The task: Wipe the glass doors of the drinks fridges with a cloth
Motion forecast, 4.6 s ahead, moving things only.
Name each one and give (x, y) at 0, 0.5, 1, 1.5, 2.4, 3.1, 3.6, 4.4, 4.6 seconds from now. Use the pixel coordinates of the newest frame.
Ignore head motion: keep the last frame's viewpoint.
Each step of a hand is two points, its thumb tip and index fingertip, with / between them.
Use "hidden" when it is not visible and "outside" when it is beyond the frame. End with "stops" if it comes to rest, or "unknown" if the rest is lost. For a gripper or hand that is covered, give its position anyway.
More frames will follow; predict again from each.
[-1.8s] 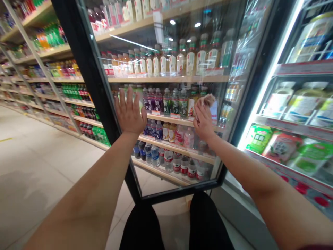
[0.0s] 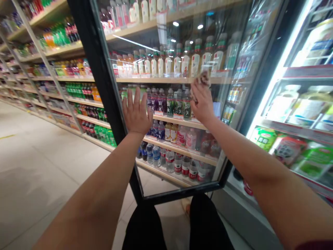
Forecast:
white patterned cleaning cloth: (202, 81) (205, 89) (197, 120) (186, 92) (177, 111) (194, 86) (194, 80) (180, 89) (194, 77)
right hand: (194, 101)/(190, 85) (197, 109)/(194, 94) (195, 132)/(189, 123) (184, 108)/(175, 95) (176, 123)/(168, 115) (188, 105)/(182, 90) (186, 101)/(181, 85) (178, 108)/(170, 95) (184, 100)/(178, 82)

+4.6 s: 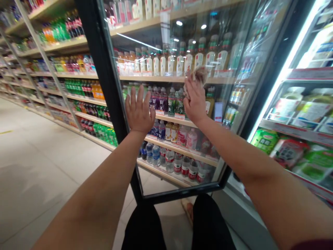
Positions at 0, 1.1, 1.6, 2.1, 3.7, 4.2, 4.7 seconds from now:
white patterned cleaning cloth: (198, 76) (203, 48) (200, 49) (194, 77) (169, 100) (175, 123) (162, 74)
left hand: (154, 108)/(151, 92) (154, 109)/(151, 92) (153, 107)/(151, 93) (153, 109)/(152, 93) (154, 112)/(154, 96) (175, 142)/(179, 129) (168, 99)/(174, 79)
right hand: (187, 100)/(182, 81) (185, 75)/(185, 55) (184, 73)/(181, 57) (182, 97)/(179, 85) (167, 117)/(159, 101) (176, 139)/(174, 123) (203, 121)/(209, 108)

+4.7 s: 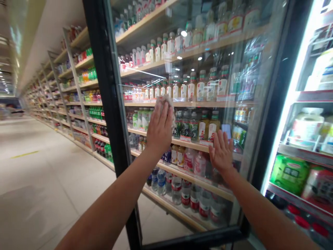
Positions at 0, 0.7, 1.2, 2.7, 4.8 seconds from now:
white patterned cleaning cloth: (164, 106) (186, 151) (174, 149) (164, 98) (153, 70)
left hand: (171, 127)/(175, 110) (178, 158)/(189, 150) (167, 156)/(178, 148) (165, 119)/(172, 108) (153, 87)/(164, 64)
right hand: (210, 146)/(215, 134) (212, 147)/(216, 135) (213, 147)/(216, 134) (214, 149)/(212, 135) (208, 73)/(209, 45)

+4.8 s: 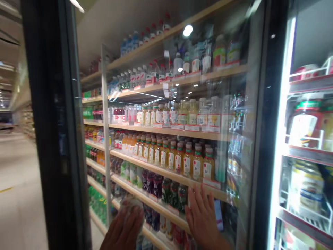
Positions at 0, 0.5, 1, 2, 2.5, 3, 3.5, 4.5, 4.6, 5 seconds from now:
white patterned cleaning cloth: (133, 207) (131, 126) (148, 92) (167, 34) (133, 10) (154, 52) (129, 37) (118, 38) (138, 48) (155, 52)
left hand: (131, 231)/(142, 213) (144, 147)/(146, 126) (153, 120)/(159, 101) (169, 68)/(179, 47) (144, 51)/(145, 21) (149, 71)/(148, 52) (129, 69)/(135, 46) (115, 44)/(108, 16) (137, 64)/(139, 38) (152, 57)/(150, 32)
right hand: (191, 204)/(190, 188) (187, 205)/(185, 191) (196, 189)/(192, 175) (210, 95)/(212, 78) (189, 58)/(197, 45) (187, 67)/(193, 49) (189, 68)/(189, 49) (190, 70)/(195, 48) (191, 72)/(195, 49) (186, 71)/(188, 46)

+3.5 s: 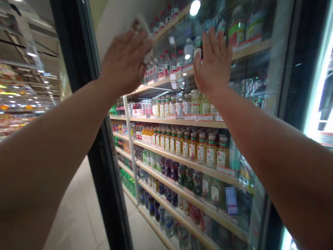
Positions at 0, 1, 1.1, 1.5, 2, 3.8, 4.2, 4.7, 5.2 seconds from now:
white patterned cleaning cloth: (140, 33) (132, 36) (149, 43) (165, 43) (172, 67) hidden hidden hidden (189, 83)
left hand: (143, 65)/(146, 42) (130, 43)/(122, 16) (149, 59)/(149, 32) (162, 50)/(159, 23) (153, 64)/(157, 36) (146, 70)/(142, 55) (144, 75)/(145, 59) unknown
right hand: (199, 54)/(199, 33) (200, 57)/(205, 31) (202, 59)/(205, 32) (195, 59)/(197, 31) (189, 77)/(180, 62) unknown

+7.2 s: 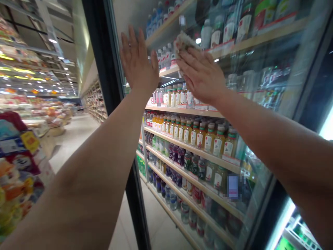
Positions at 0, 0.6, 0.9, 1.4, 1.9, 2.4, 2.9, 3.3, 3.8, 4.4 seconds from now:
white patterned cleaning cloth: (185, 46) (198, 62) (204, 76) (186, 99) (174, 137) (209, 149) (234, 117) (177, 152) (243, 124) (224, 102)
left hand: (152, 51)/(139, 30) (155, 101)/(150, 85) (149, 125)/(154, 113) (148, 139)/(152, 125) (146, 144)/(151, 132) (145, 157)/(151, 146) (145, 157)/(151, 146) (146, 153)/(152, 143) (148, 150)/(153, 141) (148, 149)/(153, 141)
right hand: (189, 71)/(177, 55) (187, 95)/(181, 76) (194, 106)/(188, 89) (178, 128)/(170, 113) (177, 153)/(166, 143) (213, 156)/(204, 148) (223, 138)/(221, 125) (184, 163)/(173, 156) (231, 144)/(229, 132) (215, 124)/(213, 109)

